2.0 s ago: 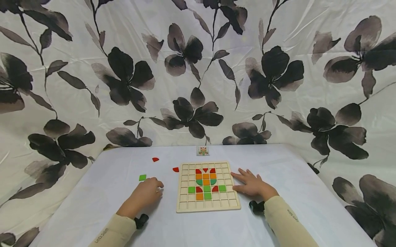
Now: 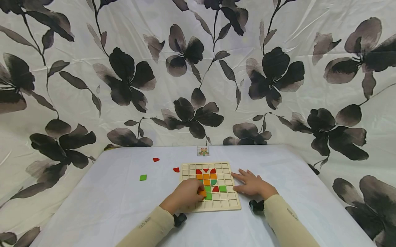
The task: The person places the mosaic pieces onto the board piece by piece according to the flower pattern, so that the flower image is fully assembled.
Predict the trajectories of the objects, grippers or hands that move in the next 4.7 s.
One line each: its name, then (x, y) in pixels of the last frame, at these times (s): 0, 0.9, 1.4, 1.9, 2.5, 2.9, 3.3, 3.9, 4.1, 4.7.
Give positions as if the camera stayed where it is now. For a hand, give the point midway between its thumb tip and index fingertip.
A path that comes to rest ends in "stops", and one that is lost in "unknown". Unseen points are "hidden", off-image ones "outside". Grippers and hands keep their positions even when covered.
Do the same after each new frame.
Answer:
orange square mosaic tile: (202, 194) (216, 195) stops
red quarter-circle mosaic tile: (176, 169) (176, 169) (176, 169) (176, 169) (176, 169) (176, 169) (176, 169) (179, 173) (181, 181) (192, 196)
left hand: (198, 194) (211, 194) (211, 196) (210, 196) (161, 173) (153, 172) (168, 169) (173, 171) (176, 178) (186, 193)

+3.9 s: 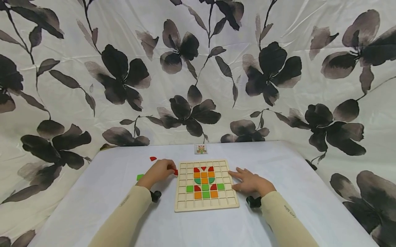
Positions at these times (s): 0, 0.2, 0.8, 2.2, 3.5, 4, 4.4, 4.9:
red quarter-circle mosaic tile: (176, 172) (179, 180) (189, 195) stops
red quarter-circle mosaic tile: (153, 158) (153, 158) (153, 158) (153, 158) hidden (159, 161) (180, 165) (205, 177)
left hand: (170, 170) (173, 177) (184, 192) (166, 169) (149, 159) (154, 161) (175, 162) (199, 174)

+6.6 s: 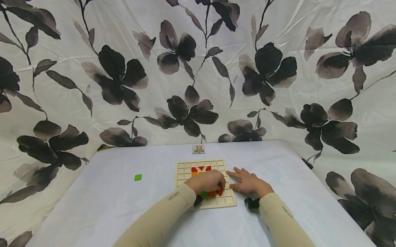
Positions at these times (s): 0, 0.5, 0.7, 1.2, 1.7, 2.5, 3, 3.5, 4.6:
green square mosaic tile: (138, 177) (138, 177) (138, 177) (138, 177) (137, 177) (149, 180) (177, 201) (200, 203) (205, 201)
left hand: (216, 189) (214, 190) (208, 185) (167, 176) (133, 177) (143, 181) (173, 201) (195, 203) (199, 201)

